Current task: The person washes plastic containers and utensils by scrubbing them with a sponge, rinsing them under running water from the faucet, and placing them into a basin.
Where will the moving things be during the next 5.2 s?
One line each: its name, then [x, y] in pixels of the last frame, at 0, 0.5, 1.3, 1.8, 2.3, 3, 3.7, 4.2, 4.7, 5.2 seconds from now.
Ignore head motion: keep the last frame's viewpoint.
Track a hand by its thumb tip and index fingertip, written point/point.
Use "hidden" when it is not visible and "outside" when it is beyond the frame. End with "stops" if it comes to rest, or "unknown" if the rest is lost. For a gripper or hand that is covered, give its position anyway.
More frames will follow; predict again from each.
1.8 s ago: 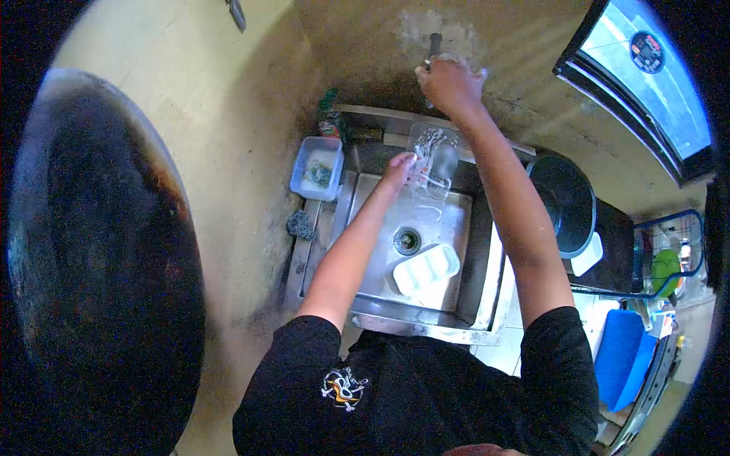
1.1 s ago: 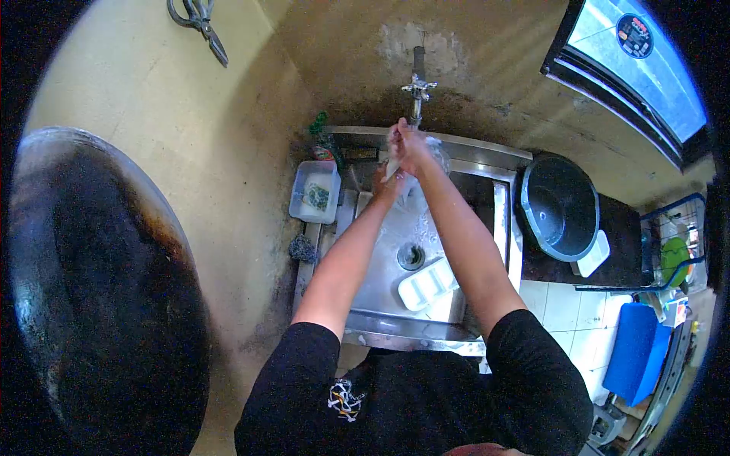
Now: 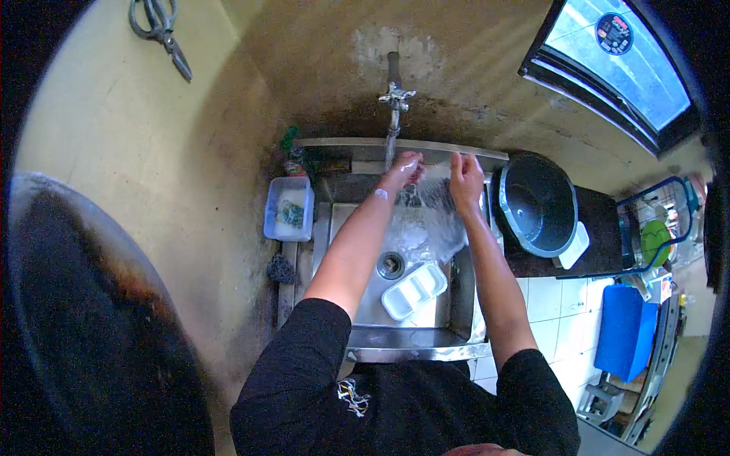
clear plastic container: [433, 207] [426, 213] [404, 173] [388, 182] [398, 178] [381, 186] [401, 187] [413, 226] [547, 211] [526, 211]
white three-compartment tray: [413, 292] [413, 292] [413, 292] [413, 292] [413, 292] [413, 292] [413, 292] [413, 292] [415, 291] [395, 246]
left hand: [420, 154]/[421, 160] [397, 153]/[395, 161] [380, 157]/[379, 164] [371, 170]/[381, 170] [370, 158]/[367, 161] [385, 171]/[385, 177] [365, 153]/[368, 165] [382, 193]/[393, 199] [390, 301]/[379, 301] [359, 266]/[354, 260]
right hand: [451, 153]/[459, 168] [437, 165]/[440, 174] [408, 189]/[406, 175] [382, 193]/[388, 166] [421, 194]/[413, 188] [380, 129]/[377, 147] [423, 201]/[415, 196] [451, 240]/[443, 229] [559, 215]/[557, 214] [528, 200]/[539, 189]

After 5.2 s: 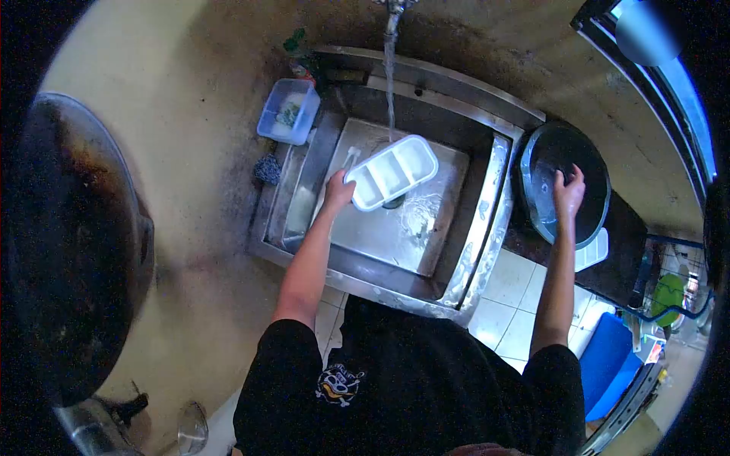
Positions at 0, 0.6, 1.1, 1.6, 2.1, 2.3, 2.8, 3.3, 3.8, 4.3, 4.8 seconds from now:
white three-compartment tray: [390, 172] [397, 107] [439, 98] [398, 100] [361, 109] [366, 113] [402, 99] [400, 102] [347, 113] [414, 99] [324, 114]
left hand: [350, 183]/[347, 176] [354, 114]/[354, 116] [389, 85]/[403, 91] [361, 94]/[368, 92] [380, 128]/[361, 95] [396, 140]/[383, 100] [356, 106]/[372, 102] [357, 101]/[370, 102] [307, 131]/[322, 122] [367, 100]/[379, 98] [340, 112]/[320, 93]
right hand: [554, 173]/[570, 166] [428, 112]/[437, 103] [465, 111]/[479, 111] [407, 108]/[441, 89] [356, 117]/[374, 108] [370, 114]/[374, 109] [386, 106]/[426, 76] [386, 108]/[423, 85] [336, 127]/[369, 89] [393, 110]/[437, 81] [341, 119]/[353, 111]

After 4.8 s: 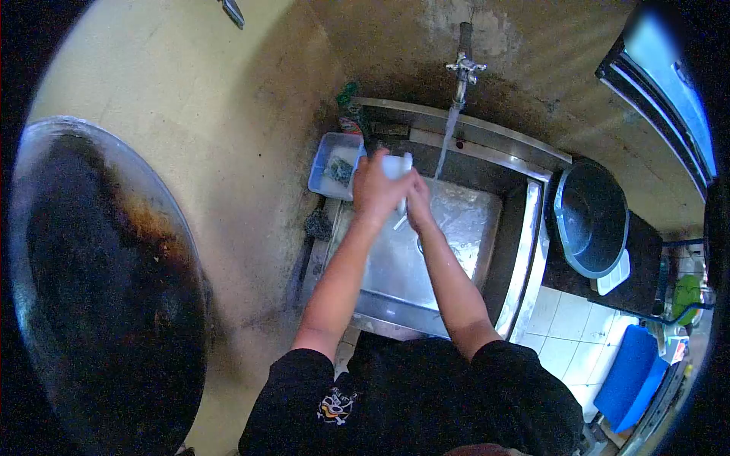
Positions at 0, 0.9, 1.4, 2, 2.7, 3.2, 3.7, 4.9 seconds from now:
white three-compartment tray: [391, 177] [447, 175] [453, 162] [464, 170] [431, 166] [427, 161] [459, 163] [450, 238]
left hand: [406, 175]/[383, 154] [413, 181]/[407, 167] [412, 178]/[419, 170] [422, 166]/[422, 154] [440, 187]/[429, 158] [434, 174]/[417, 155] [419, 179]/[429, 171] [495, 266]/[496, 225]
right hand: [400, 178]/[407, 168] [424, 181]/[464, 150] [492, 157]/[503, 149] [506, 184]/[510, 159] [424, 161]/[452, 149] [422, 166]/[451, 145] [442, 171]/[470, 132] [481, 242]/[462, 228]

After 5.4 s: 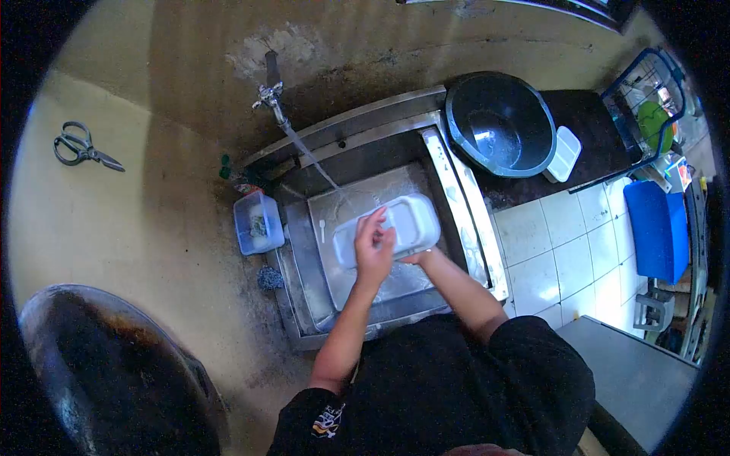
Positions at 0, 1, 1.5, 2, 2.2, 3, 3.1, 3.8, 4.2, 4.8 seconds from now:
white three-compartment tray: [387, 231] [498, 133] stops
small white plastic spoon: [347, 231] [347, 231] [360, 235] [359, 239] [350, 240] [321, 244] [318, 241] [335, 211] [334, 171] [312, 159]
small white plastic spoon: [322, 230] [322, 230] [322, 230] [322, 230] [322, 230] [322, 230] [322, 230] [337, 212] [333, 171] [315, 158]
left hand: [392, 231]/[382, 213] [347, 245]/[333, 236] [356, 247]/[338, 240] [359, 253]/[351, 250] [355, 254]/[349, 250] [324, 251]/[326, 251] [323, 250]/[324, 249] [341, 219]/[342, 220] [338, 176]/[345, 181] [326, 170]/[330, 164]
right hand: [415, 209]/[388, 211] [492, 137]/[501, 111] [495, 131]/[505, 107] [484, 142]/[500, 115] [485, 143]/[502, 114] [354, 239]/[356, 226] [353, 239]/[355, 227] [350, 194]/[349, 200] [329, 129]/[330, 139] [306, 163]/[318, 158]

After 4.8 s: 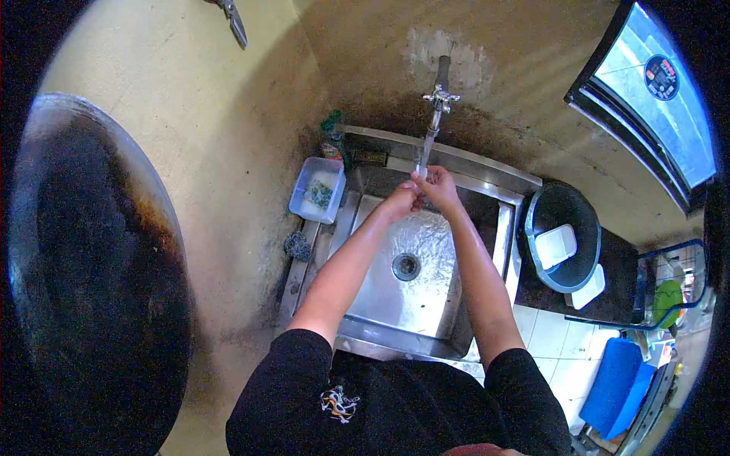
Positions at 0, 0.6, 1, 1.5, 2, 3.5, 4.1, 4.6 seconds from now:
small white plastic spoon: [421, 174] [447, 254] [457, 294] [460, 299] [461, 300] [469, 304] stops
small white plastic spoon: [419, 173] [448, 248] [459, 285] [462, 290] [464, 292] [472, 296] stops
left hand: [420, 189]/[427, 187] [368, 232]/[458, 269] [364, 237]/[445, 274] [413, 258]/[420, 261] [398, 185]/[417, 185] [418, 187]/[420, 199] [409, 303]/[427, 297] [387, 208]/[388, 227]
right hand: [414, 174]/[422, 176] [445, 238]/[441, 245] [456, 277]/[452, 284] [461, 281]/[457, 288] [463, 283]/[458, 290] [471, 284]/[465, 292] stops

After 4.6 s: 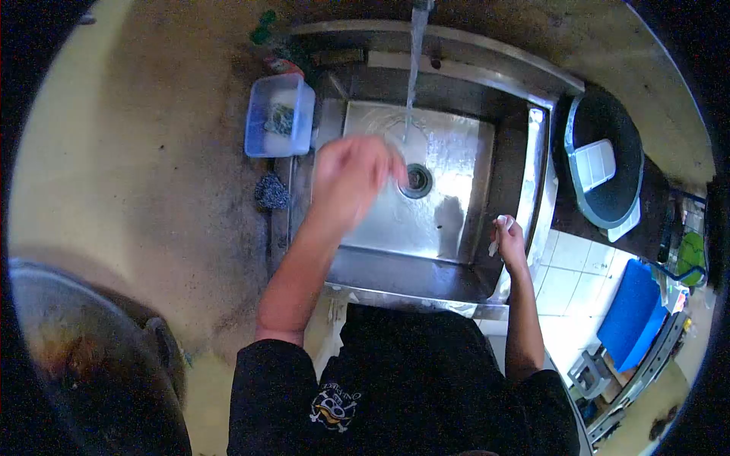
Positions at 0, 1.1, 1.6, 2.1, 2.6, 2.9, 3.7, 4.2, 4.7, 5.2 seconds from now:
left hand: [361, 150]/[369, 183] [367, 441]/[433, 417] [338, 425]/[404, 385] outside/[434, 434] [403, 402]/[502, 357] [396, 370]/[501, 343] [394, 91]/[418, 100] [420, 99]/[413, 106] [422, 85]/[416, 93] [421, 82]/[419, 87]

